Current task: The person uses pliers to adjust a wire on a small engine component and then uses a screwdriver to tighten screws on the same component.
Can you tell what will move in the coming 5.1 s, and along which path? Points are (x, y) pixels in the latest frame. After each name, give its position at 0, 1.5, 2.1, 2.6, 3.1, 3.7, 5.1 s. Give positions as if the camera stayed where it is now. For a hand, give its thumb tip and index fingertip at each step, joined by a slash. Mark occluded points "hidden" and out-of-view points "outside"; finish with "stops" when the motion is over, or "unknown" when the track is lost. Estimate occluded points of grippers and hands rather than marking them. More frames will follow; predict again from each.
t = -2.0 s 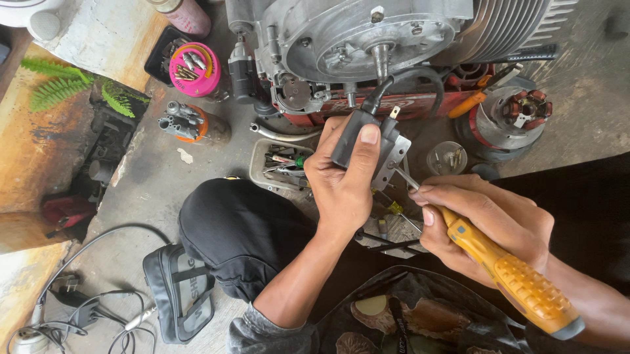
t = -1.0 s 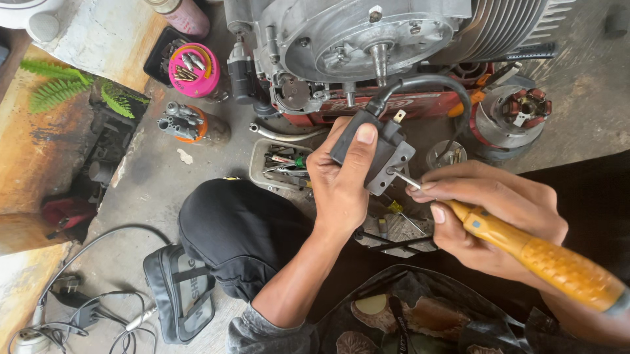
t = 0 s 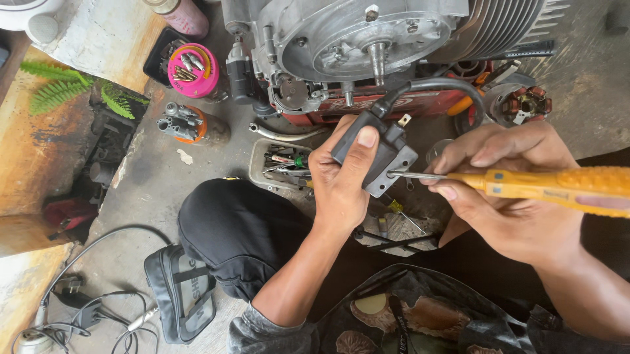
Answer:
black ignition coil with cable and metal bracket: (381, 148) (394, 152) (399, 153) (398, 149) (397, 147) (384, 153) (375, 150)
yellow-handled screwdriver: (522, 185) (527, 155) (528, 170) (524, 172) (523, 170) (513, 214) (509, 272)
left hand: (371, 132)/(365, 160) (387, 136)/(391, 148) (392, 140)/(396, 148) (398, 141)/(400, 142) (398, 139)/(401, 141) (379, 132)/(370, 162) (361, 127)/(355, 161)
right hand: (445, 192)/(485, 162) (450, 174)/(448, 157) (458, 181)/(481, 158) (456, 186)/(472, 163) (451, 184)/(464, 165) (432, 205)/(448, 190) (454, 206)/(496, 228)

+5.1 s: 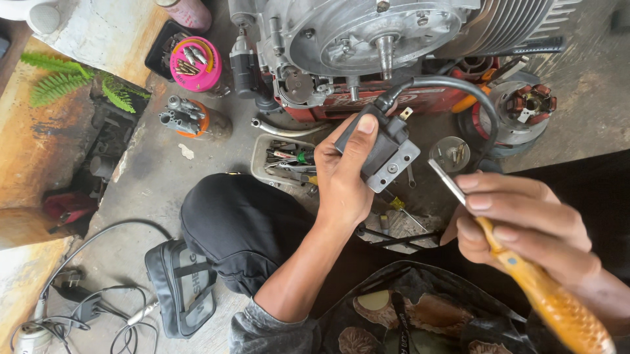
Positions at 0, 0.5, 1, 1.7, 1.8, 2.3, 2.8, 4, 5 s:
black ignition coil with cable and metal bracket: (383, 145) (404, 161) (405, 159) (393, 153) (392, 154) (388, 154) (387, 152) (381, 164) (382, 151)
yellow-handled screwdriver: (518, 267) (556, 178) (553, 179) (557, 161) (555, 162) (533, 181) (521, 213) (496, 249) (512, 222)
left hand: (370, 121)/(363, 155) (405, 140)/(421, 142) (401, 134)/(409, 139) (357, 115)/(372, 129) (359, 115)/(380, 95) (350, 118)/(401, 111) (375, 128)/(390, 102) (372, 137)/(409, 122) (357, 126)/(383, 99)
right hand: (461, 202)/(505, 224) (500, 171)/(538, 155) (502, 168)/(537, 153) (515, 160)/(540, 138) (514, 155)/(544, 137) (488, 176)/(509, 157) (464, 205)/(465, 187) (441, 239)/(453, 216) (461, 209)/(464, 188)

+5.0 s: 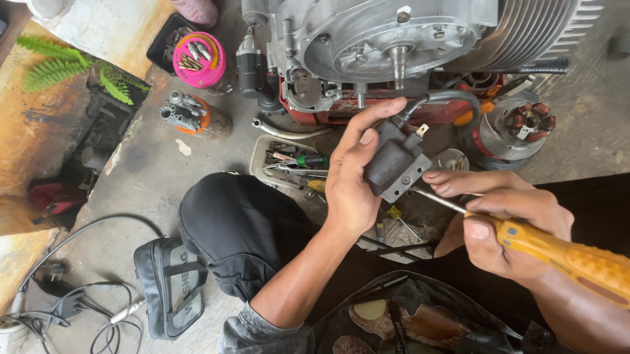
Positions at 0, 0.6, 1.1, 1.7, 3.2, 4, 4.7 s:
yellow-handled screwdriver: (526, 240) (524, 247) (524, 255) (509, 262) (476, 261) (494, 265) (550, 259)
left hand: (372, 134)/(398, 108) (369, 139)/(391, 109) (375, 147)/(398, 121) (382, 150)/(403, 124) (364, 135)/(379, 108) (366, 135)/(387, 110) (367, 135)/(395, 112)
right hand: (473, 224)/(477, 203) (461, 222)/(471, 203) (455, 224)/(471, 207) (439, 217)/(461, 206) (433, 215)/(436, 206) (440, 217)/(446, 208) (489, 234)/(493, 211)

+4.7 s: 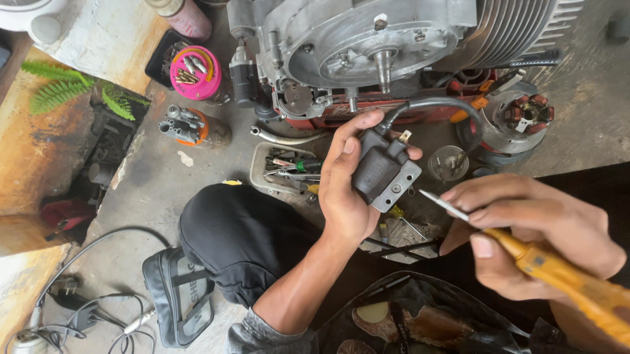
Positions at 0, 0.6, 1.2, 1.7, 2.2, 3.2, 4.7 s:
black ignition coil with cable and metal bracket: (381, 169) (386, 172) (386, 170) (389, 172) (386, 173) (393, 173) (390, 167)
yellow-handled screwdriver: (534, 261) (524, 241) (516, 245) (516, 248) (513, 243) (521, 196) (504, 256)
left hand: (351, 143)/(378, 118) (360, 145)/(389, 122) (362, 144)/(388, 121) (364, 146)/(393, 123) (363, 149)/(393, 125) (371, 150)/(398, 128) (363, 142)/(386, 120)
right hand: (474, 236)/(477, 214) (455, 218)/(454, 207) (440, 218)/(448, 206) (434, 227)/(443, 207) (431, 230)/(440, 208) (433, 201)/(463, 173) (425, 211)/(448, 207)

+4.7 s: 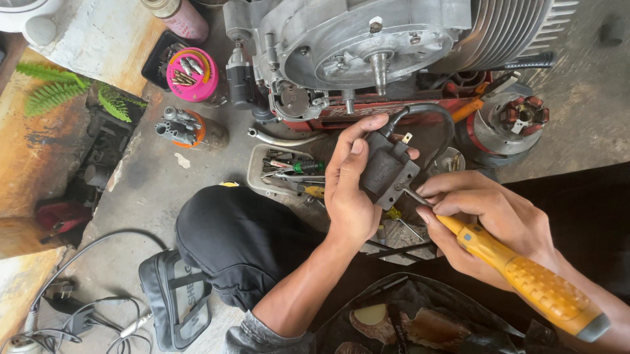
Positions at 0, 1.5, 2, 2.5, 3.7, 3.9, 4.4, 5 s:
yellow-handled screwdriver: (500, 258) (505, 257) (511, 251) (514, 241) (514, 238) (512, 249) (482, 278) (464, 283)
left hand: (359, 144)/(382, 122) (356, 140)/(382, 119) (356, 142)/(386, 120) (363, 145)/(394, 126) (372, 147)/(402, 137) (369, 143)/(397, 130) (356, 144)/(386, 125) (354, 146)/(381, 125)
right hand: (421, 213)/(444, 208) (418, 215)/(443, 212) (421, 218)/(444, 213) (421, 216)/(426, 210) (420, 218)/(428, 214) (416, 216)/(424, 210) (411, 222)/(414, 215) (409, 226)/(415, 215)

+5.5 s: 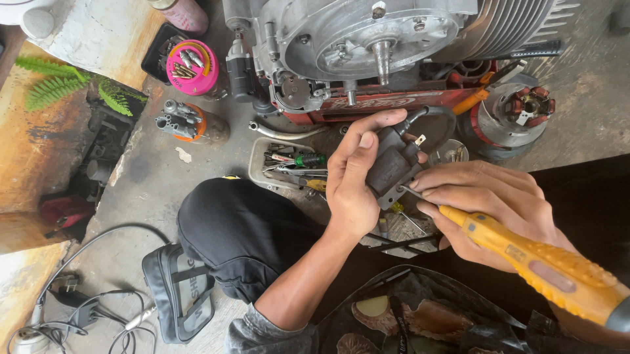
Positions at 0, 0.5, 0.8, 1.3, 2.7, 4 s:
yellow-handled screwdriver: (514, 250) (514, 221) (514, 222) (516, 206) (548, 209) (505, 265)
left hand: (372, 136)/(400, 119) (373, 144)/(407, 118) (374, 143)/(410, 116) (380, 142)/(415, 120) (369, 146)/(408, 124) (368, 145)/(405, 118)
right hand: (418, 206)/(430, 196) (426, 200)/(432, 193) (425, 200)/(431, 193) (419, 198)/(439, 192) (485, 198)/(494, 183) (422, 208)/(446, 221)

